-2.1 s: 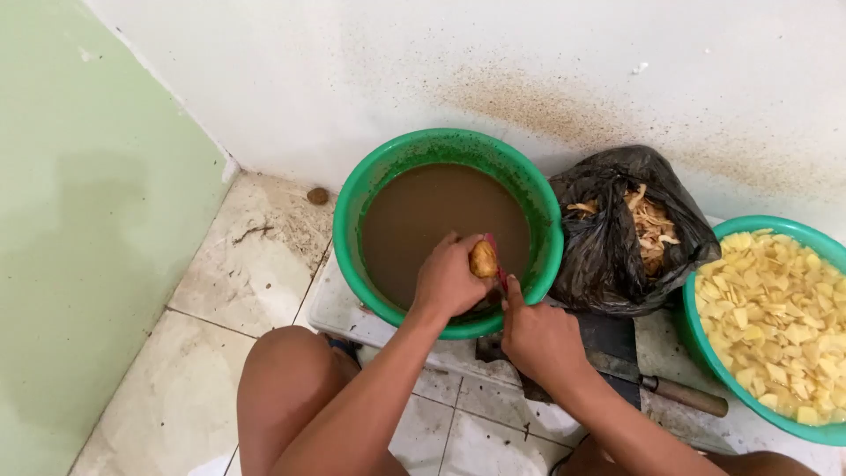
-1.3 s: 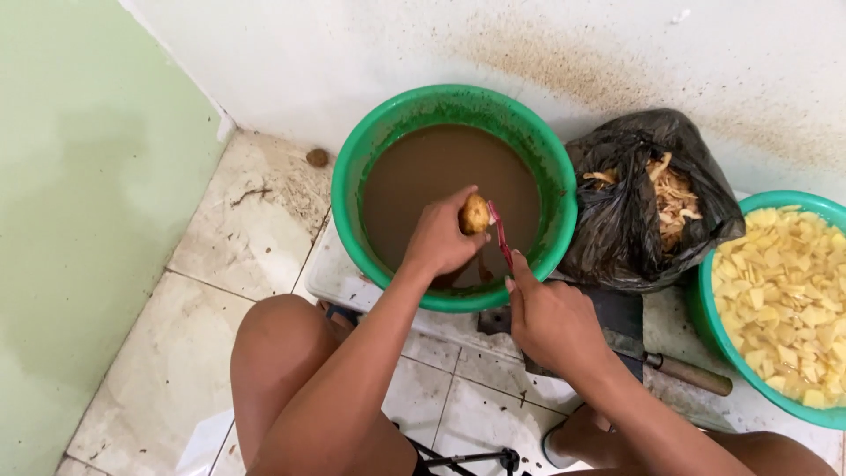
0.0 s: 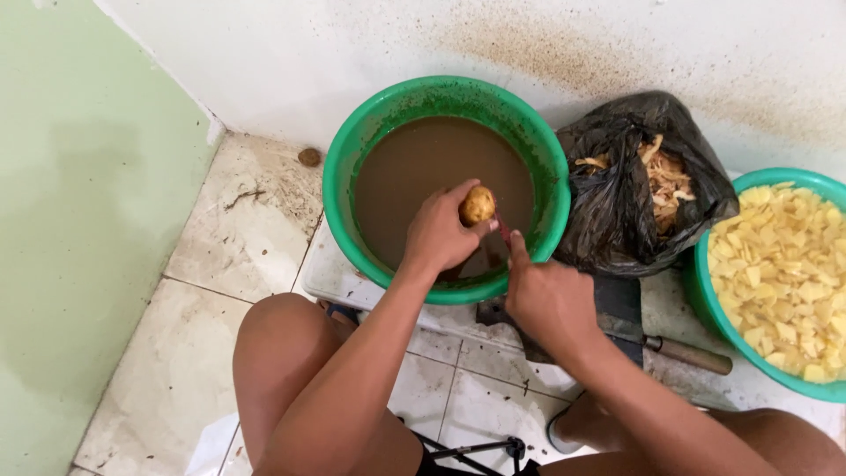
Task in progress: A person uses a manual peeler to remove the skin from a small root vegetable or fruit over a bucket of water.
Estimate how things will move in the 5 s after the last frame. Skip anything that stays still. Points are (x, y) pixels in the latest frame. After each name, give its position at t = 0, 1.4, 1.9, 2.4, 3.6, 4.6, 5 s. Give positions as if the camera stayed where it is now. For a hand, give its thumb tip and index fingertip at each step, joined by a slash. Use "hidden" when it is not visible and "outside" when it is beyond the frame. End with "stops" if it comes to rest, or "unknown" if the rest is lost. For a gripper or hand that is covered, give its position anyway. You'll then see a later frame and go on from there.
small yellow-brown potato: (477, 204) (473, 203) (461, 197) (477, 206) (466, 196) (477, 218) (468, 210)
pink toothbrush: (505, 231) (501, 224) (492, 222) (497, 215) (517, 208) (501, 227) (493, 224)
left hand: (493, 225)/(478, 180) (489, 224)/(478, 177) (453, 193)/(459, 171) (473, 195)/(478, 180) (476, 222)/(474, 170) (492, 241)/(484, 196) (484, 231)/(472, 190)
right hand: (512, 268)/(512, 239) (514, 260)/(511, 233) (509, 276)/(507, 242) (507, 272)/(509, 236) (537, 253)/(530, 224) (509, 272)/(510, 242) (506, 281)/(505, 250)

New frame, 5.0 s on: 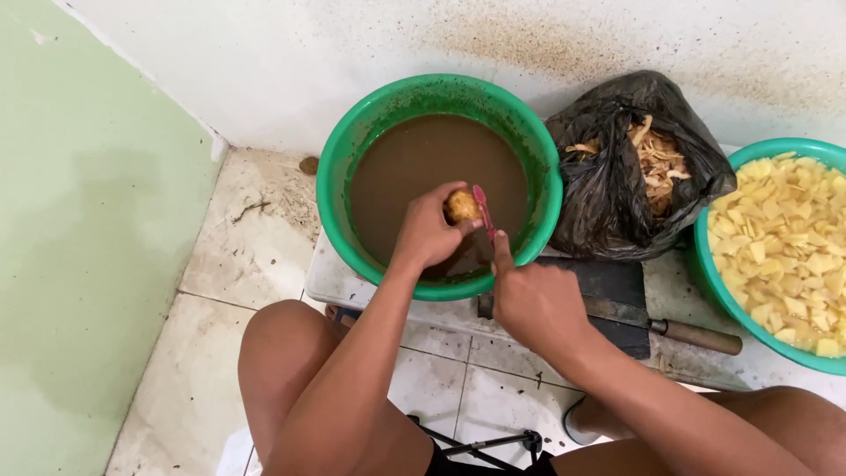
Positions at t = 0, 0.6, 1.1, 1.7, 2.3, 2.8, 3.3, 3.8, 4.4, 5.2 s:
small yellow-brown potato: (461, 206) (458, 193) (471, 204) (469, 213) (444, 190) (454, 191) (443, 192) (448, 199) (449, 200) (458, 201)
pink toothbrush: (486, 218) (485, 211) (491, 205) (489, 212) (499, 205) (481, 204) (467, 210) (470, 209) (469, 210) (482, 202)
left hand: (479, 225)/(465, 185) (460, 193)/(458, 175) (463, 185)/(473, 183) (469, 197)/(477, 189) (436, 180)/(440, 163) (473, 214)/(457, 169) (462, 210)/(450, 179) (468, 219)/(456, 185) (468, 222)/(456, 189) (477, 218)/(462, 183)
right hand: (503, 273)/(500, 243) (502, 276)/(502, 235) (503, 278)/(503, 230) (501, 271)/(501, 234) (526, 249)/(516, 222) (503, 268)/(497, 230) (494, 275)/(483, 234) (494, 267)/(483, 231) (490, 269)/(480, 233) (499, 262)/(496, 224)

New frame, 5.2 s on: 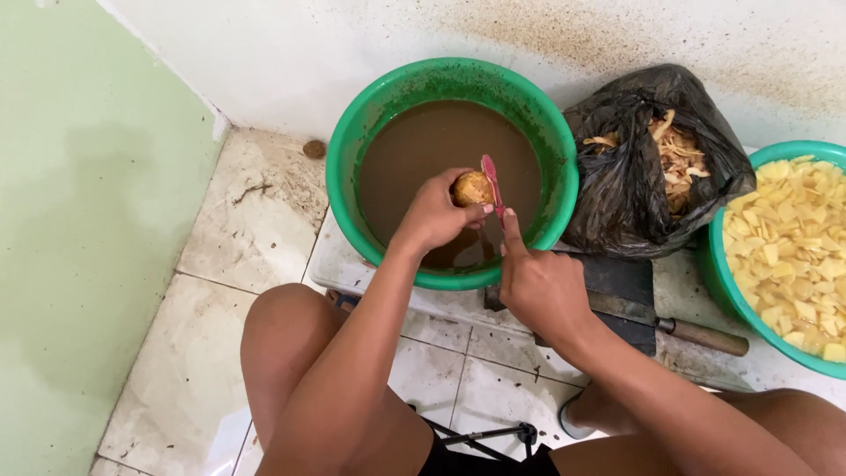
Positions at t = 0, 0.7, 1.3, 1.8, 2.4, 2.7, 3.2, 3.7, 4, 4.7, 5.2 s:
small yellow-brown potato: (471, 190) (472, 182) (472, 188) (459, 175) (460, 177) (462, 179) (463, 190) (473, 193) (473, 193) (481, 203) (470, 193)
pink toothbrush: (496, 192) (479, 191) (481, 189) (483, 189) (484, 202) (482, 204) (501, 194) (496, 210) (494, 209) (501, 216) (493, 209)
left hand: (490, 208)/(475, 172) (474, 198)/(469, 153) (478, 197)/(471, 167) (470, 203)/(461, 153) (479, 203)/(463, 155) (482, 207)/(466, 158) (478, 214)/(464, 166) (489, 218)/(474, 166) (487, 219)/(470, 170) (488, 228)/(479, 178) (483, 219)/(472, 173)
right hand: (511, 254)/(509, 215) (505, 255)/(495, 214) (515, 262)/(497, 214) (513, 258)/(499, 213) (507, 273)/(495, 230) (504, 277)/(494, 233) (517, 241)/(513, 212) (507, 268)/(508, 235) (508, 272)/(508, 236) (515, 266)/(515, 236) (507, 272)/(506, 234)

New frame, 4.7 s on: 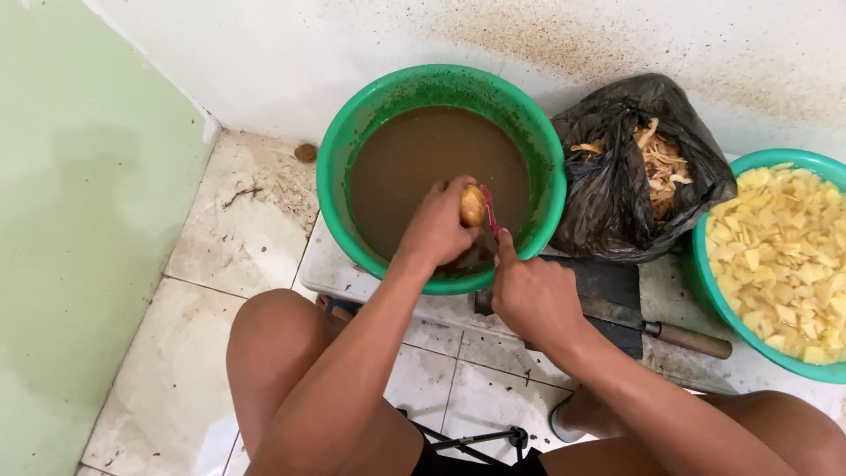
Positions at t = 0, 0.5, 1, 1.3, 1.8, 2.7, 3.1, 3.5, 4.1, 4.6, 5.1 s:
small yellow-brown potato: (472, 205) (462, 196) (455, 183) (457, 181) (479, 200) (467, 181) (447, 167) (442, 184) (470, 189) (478, 201) (464, 195)
pink toothbrush: (492, 218) (484, 211) (480, 194) (469, 200) (493, 182) (492, 196) (515, 179) (517, 210) (500, 207) (496, 203) (490, 207)
left hand: (480, 230)/(470, 181) (474, 222)/(463, 175) (459, 157)/(461, 186) (442, 154)/(461, 206) (488, 181)/(483, 208) (485, 202)/(468, 164) (465, 180)/(449, 146) (451, 199)/(444, 165) (482, 200)/(472, 169) (495, 208)/(493, 182) (475, 200)/(474, 174)
right hand: (505, 268)/(506, 238) (498, 274)/(497, 236) (498, 262)/(496, 218) (485, 272)/(482, 231) (503, 249)/(503, 206) (501, 255)/(504, 220) (525, 238)/(532, 193) (538, 262)/(535, 223) (515, 268)/(510, 229) (507, 258)/(505, 220) (504, 269)/(502, 228)

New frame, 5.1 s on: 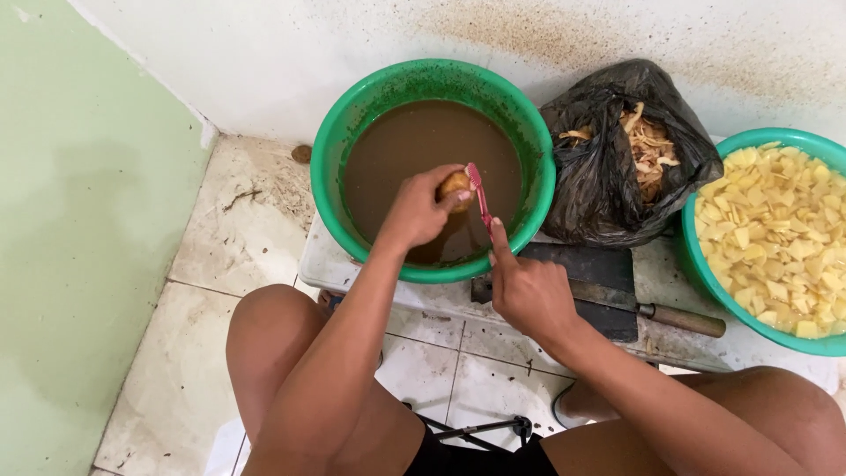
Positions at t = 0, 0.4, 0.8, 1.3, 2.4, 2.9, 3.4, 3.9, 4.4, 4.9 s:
small yellow-brown potato: (455, 189) (461, 195) (443, 176) (447, 172) (463, 160) (479, 170) (461, 164) (444, 162) (465, 173) (461, 180)
pink toothbrush: (481, 200) (486, 201) (478, 210) (481, 196) (495, 178) (496, 170) (492, 167) (476, 189) (489, 180) (487, 189)
left hand: (465, 193)/(464, 168) (467, 197)/(468, 172) (450, 174)/(444, 153) (437, 163)/(442, 145) (473, 170)/(459, 144) (475, 160)/(480, 155) (477, 179)/(451, 134) (462, 191)/(443, 139) (478, 202)/(460, 144) (470, 205)/(464, 157)
right hand: (497, 260)/(494, 219) (498, 257)/(494, 223) (501, 257)/(491, 228) (499, 251)/(494, 217) (503, 245)/(501, 203) (506, 237)/(505, 192) (507, 238)/(504, 194) (496, 254)/(488, 212) (504, 247)/(500, 203) (499, 255)/(496, 213)

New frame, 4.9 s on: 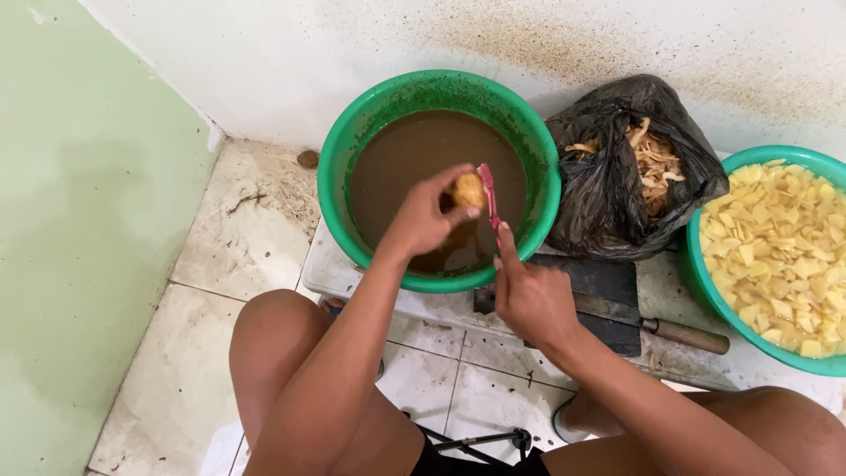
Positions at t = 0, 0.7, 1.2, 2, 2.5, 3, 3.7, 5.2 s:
small yellow-brown potato: (467, 192) (460, 186) (459, 190) (447, 182) (467, 191) (468, 191) (465, 189) (440, 181)
pink toothbrush: (492, 201) (488, 199) (482, 199) (489, 207) (491, 195) (497, 200) (503, 210) (483, 219)
left hand: (475, 216)/(470, 169) (476, 206)/(464, 167) (475, 210)/(463, 162) (453, 179)/(450, 159) (459, 165)/(475, 165) (469, 181)/(466, 173) (469, 191)/(459, 174) (452, 184)/(442, 159)
right hand: (503, 268)/(501, 225) (501, 260)/(498, 221) (500, 262)/(494, 222) (508, 268)/(500, 225) (502, 264)/(503, 218) (516, 269)/(508, 226) (516, 285)/(516, 238) (504, 290)/(501, 248)

